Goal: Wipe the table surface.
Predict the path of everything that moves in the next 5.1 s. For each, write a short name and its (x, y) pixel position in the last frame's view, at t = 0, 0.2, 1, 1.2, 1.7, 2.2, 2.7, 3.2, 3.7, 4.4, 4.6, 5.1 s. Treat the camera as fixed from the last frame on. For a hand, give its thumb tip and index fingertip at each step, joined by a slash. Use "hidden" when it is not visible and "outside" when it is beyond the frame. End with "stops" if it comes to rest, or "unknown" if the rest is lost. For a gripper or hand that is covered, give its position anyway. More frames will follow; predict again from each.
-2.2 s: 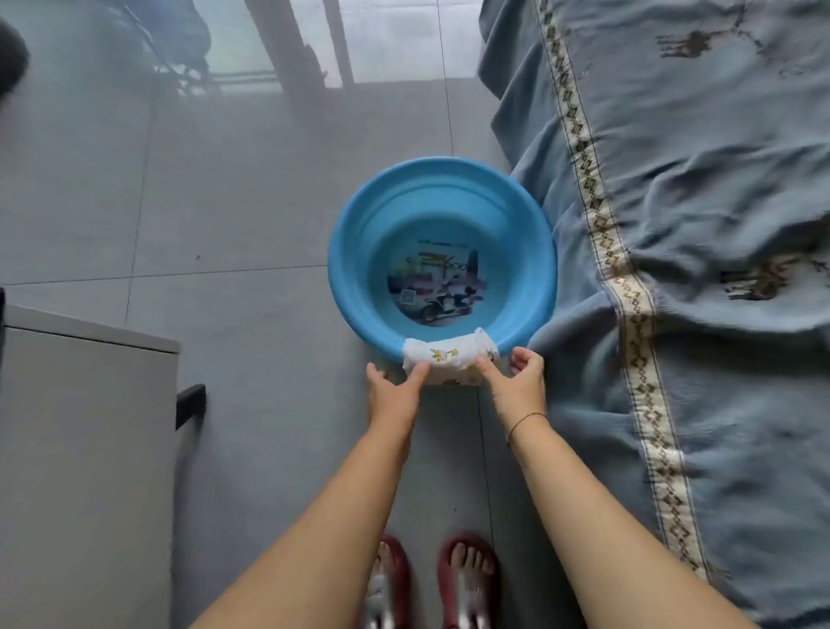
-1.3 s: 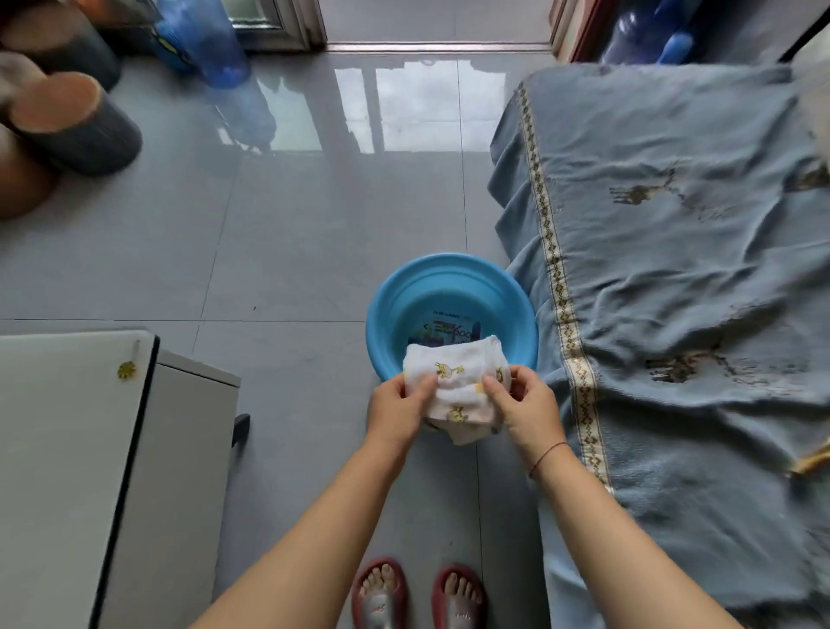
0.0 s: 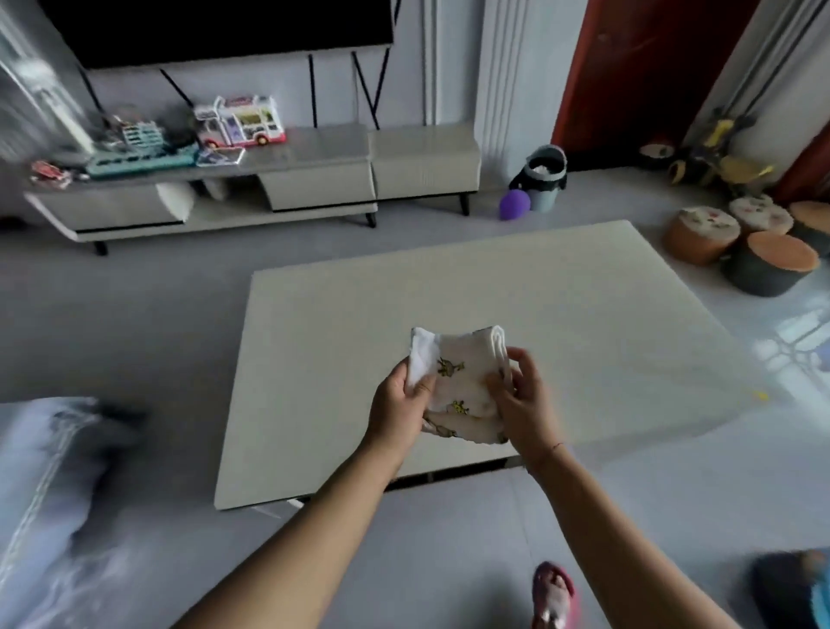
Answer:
white patterned cloth: (459, 384) (365, 386) (255, 448) (258, 464) (274, 459) (326, 442) (299, 413) (283, 401) (278, 398) (312, 358) (262, 368) (256, 362)
left hand: (432, 374)/(434, 364) (337, 382)/(344, 374) (232, 451)/(236, 433) (238, 474)/(239, 452) (235, 453)/(230, 444) (234, 454)/(224, 440) (223, 464)/(216, 453) (229, 465)/(226, 453) (232, 466)/(224, 450) (260, 392)/(245, 379) (259, 396)/(242, 383) (256, 394)/(244, 386)
right hand: (490, 377)/(488, 361) (394, 375)/(387, 359) (273, 456)/(273, 426) (276, 471)/(277, 440) (253, 458)/(274, 434) (309, 437)/(333, 417) (278, 424)/(286, 403) (263, 411)/(267, 392) (258, 410)/(261, 390) (292, 354)/(304, 339) (238, 374)/(243, 359) (236, 367)/(240, 352)

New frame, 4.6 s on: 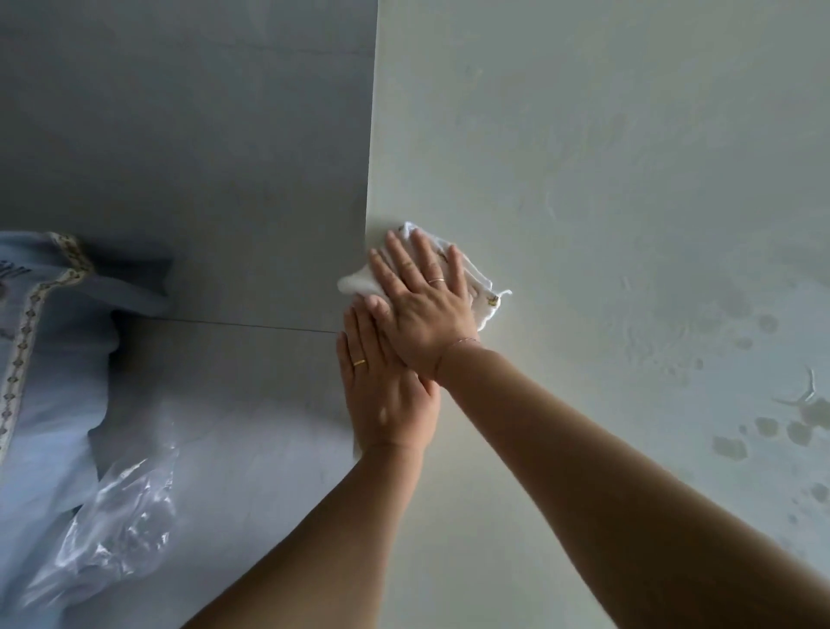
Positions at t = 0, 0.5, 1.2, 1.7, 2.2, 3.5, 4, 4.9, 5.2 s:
white patterned cloth: (425, 281) (408, 260) (460, 191) (427, 193) (444, 155) (496, 7) (588, 20) (522, 118) (620, 147)
left hand: (416, 350)/(373, 309) (417, 353)/(376, 315) (415, 354)/(369, 312) (415, 354)/(371, 314) (437, 225)/(392, 192) stops
right hand: (372, 293)/(375, 248) (361, 267)/(365, 223) (421, 199)/(420, 155) (392, 211)/(383, 167) (411, 170)/(397, 131) (454, 1)/outside (548, 11)/outside (483, 133)/(486, 97) (576, 139)/(602, 111)

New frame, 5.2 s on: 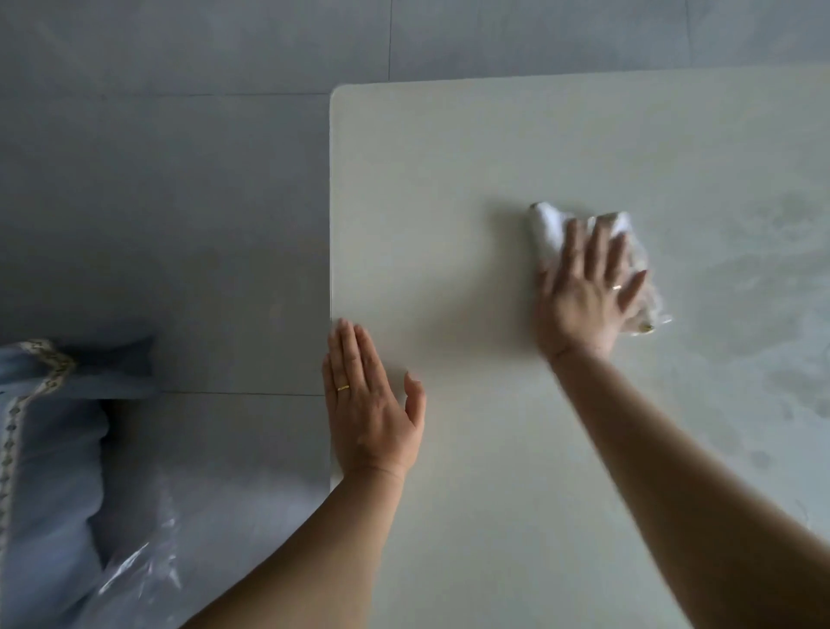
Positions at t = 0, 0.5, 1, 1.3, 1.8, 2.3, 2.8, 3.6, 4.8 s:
white patterned cloth: (597, 268) (607, 335) (634, 394) (549, 444) (541, 495) (588, 490) (615, 528) outside outside
left hand: (404, 371)/(354, 330) (402, 371)/(353, 330) (402, 370)/(351, 328) (402, 371)/(354, 328) (416, 398)/(380, 352) (460, 554)/(428, 487) (445, 552)/(426, 491) (451, 564)/(421, 499) outside
right hand: (549, 260)/(577, 224) (559, 325)/(590, 287) (587, 382)/(619, 344) (514, 458)/(522, 403) (498, 498)/(516, 446) (545, 467)/(589, 428) (577, 512)/(599, 462) outside outside

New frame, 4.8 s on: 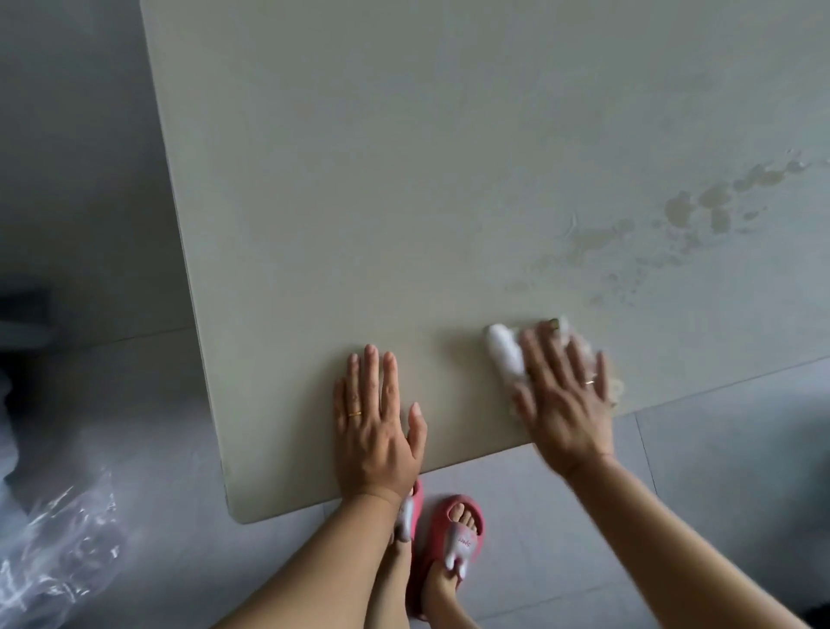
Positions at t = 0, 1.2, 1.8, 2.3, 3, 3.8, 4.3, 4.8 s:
white patterned cloth: (551, 370) (564, 251) (564, 207) (493, 213) (530, 131) (448, 120) (506, 75) (497, 44)
left hand: (407, 404)/(382, 358) (445, 246)/(413, 207) (443, 253)/(419, 215) (440, 251)/(409, 224) (438, 262)/(408, 221) (440, 268)/(408, 230) (406, 160)/(367, 127) (397, 96)/(356, 71)
right hand: (518, 381)/(528, 335) (534, 260)/(535, 223) (531, 224)/(526, 181) (461, 230)/(449, 200) (490, 137)/(500, 102) (413, 134)/(414, 90) (467, 81)/(477, 43) (458, 45)/(469, 10)

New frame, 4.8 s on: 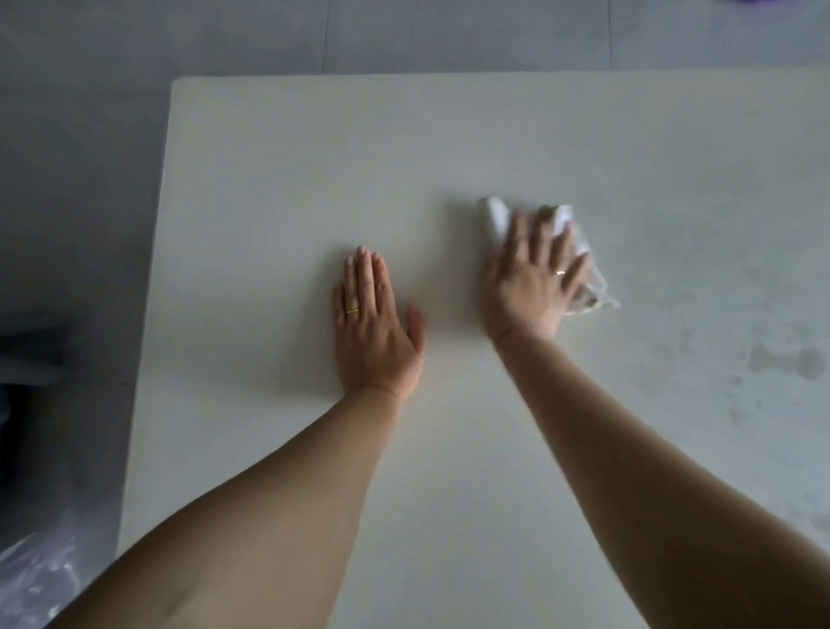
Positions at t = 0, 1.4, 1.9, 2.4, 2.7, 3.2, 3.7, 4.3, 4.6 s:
white patterned cloth: (543, 258) (522, 129) (481, 105) (477, 119) (615, 115) (645, 170) (664, 217) (685, 265) (570, 319)
left hand: (408, 303)/(371, 259) (408, 309)/(372, 263) (406, 309)/(372, 262) (405, 308)/(372, 262) (406, 309)/(371, 263) (403, 307)/(370, 261) (405, 306)/(370, 261) (528, 399)/(495, 348) (528, 407)/(489, 359)
right hand: (496, 250)/(520, 210) (475, 139)/(487, 99) (440, 118)/(444, 79) (448, 129)/(444, 94) (572, 111)/(596, 80) (604, 167)/(623, 133) (622, 223)/(637, 183) (641, 266)/(656, 227) (532, 335)/(543, 286)

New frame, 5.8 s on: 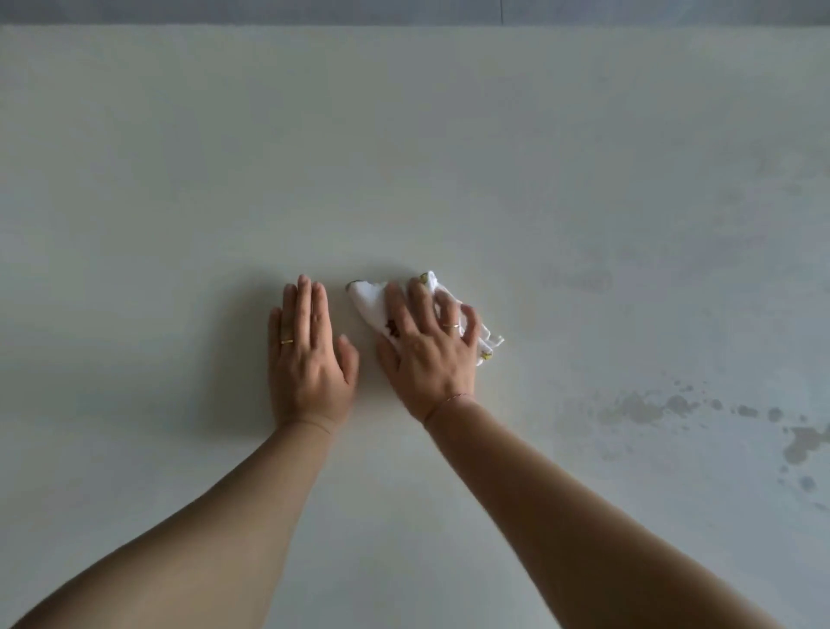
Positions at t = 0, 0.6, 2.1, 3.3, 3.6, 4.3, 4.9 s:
white patterned cloth: (424, 320) (431, 352) (461, 489) (455, 617) (570, 605) (695, 579) (681, 516)
left hand: (336, 336)/(312, 289) (355, 398)/(331, 353) (344, 410)/(332, 365) (351, 535)/(329, 482) (349, 538)/(332, 484) (420, 503)/(393, 450) (496, 457)/(470, 407)
right hand: (387, 338)/(399, 292) (406, 368)/(407, 322) (425, 494)/(446, 438) outside/(435, 563) (534, 619)/(545, 554) (656, 572)/(677, 520) (643, 518)/(653, 464)

